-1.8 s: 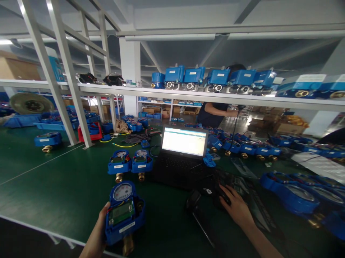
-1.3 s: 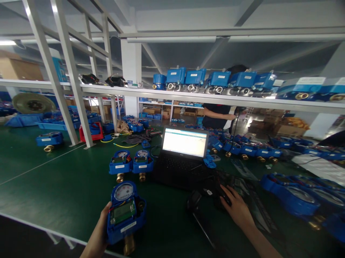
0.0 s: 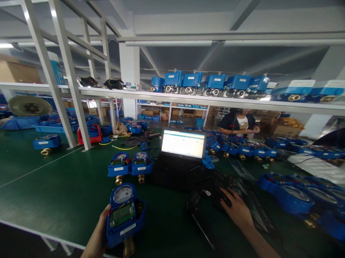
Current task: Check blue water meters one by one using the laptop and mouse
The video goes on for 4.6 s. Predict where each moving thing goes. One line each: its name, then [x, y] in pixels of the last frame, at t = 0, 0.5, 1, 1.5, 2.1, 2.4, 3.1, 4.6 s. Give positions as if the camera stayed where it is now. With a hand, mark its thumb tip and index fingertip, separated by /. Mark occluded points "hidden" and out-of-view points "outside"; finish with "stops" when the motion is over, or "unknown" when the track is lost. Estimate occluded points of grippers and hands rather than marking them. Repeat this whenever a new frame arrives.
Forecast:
black handheld barcode scanner: [198, 214] [198, 209] hidden hidden [186, 211] stops
left hand: [114, 206]/[104, 207] [114, 204]/[119, 202] [114, 202]/[126, 199] [114, 202]/[125, 199] [115, 206]/[108, 205] stops
right hand: [223, 197]/[221, 188] [195, 214]/[198, 205] unknown

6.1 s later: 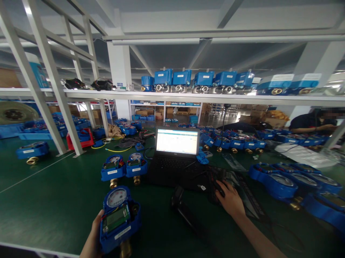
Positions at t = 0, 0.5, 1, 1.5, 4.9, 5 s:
blue water meter: [119, 219] [119, 219] [120, 219] [121, 219] [181, 215] [181, 214]
blue water meter: [327, 208] [327, 208] [327, 208] [327, 208] [102, 227] [105, 226]
left hand: [107, 212]/[106, 212] [108, 212]/[106, 212] [108, 212]/[106, 212] [107, 211]/[113, 211] [171, 208]/[168, 199] [170, 211]/[166, 201]
right hand: [218, 189]/[216, 181] [218, 189]/[216, 181] [218, 189]/[215, 181] [218, 190]/[216, 182] [131, 196]/[117, 207] [126, 198]/[115, 210]

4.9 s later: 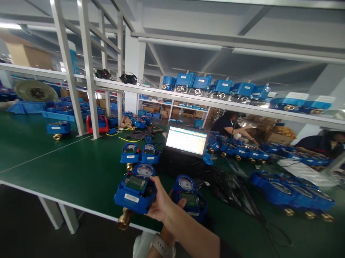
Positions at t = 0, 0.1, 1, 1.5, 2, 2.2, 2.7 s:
blue water meter: [136, 191] [134, 193] [133, 192] [133, 192] [129, 193] [130, 195] hidden
right hand: [150, 177]/[139, 183] [144, 178]/[135, 186] [183, 187]/[176, 182] [221, 189]/[222, 182] [218, 188]/[216, 182] stops

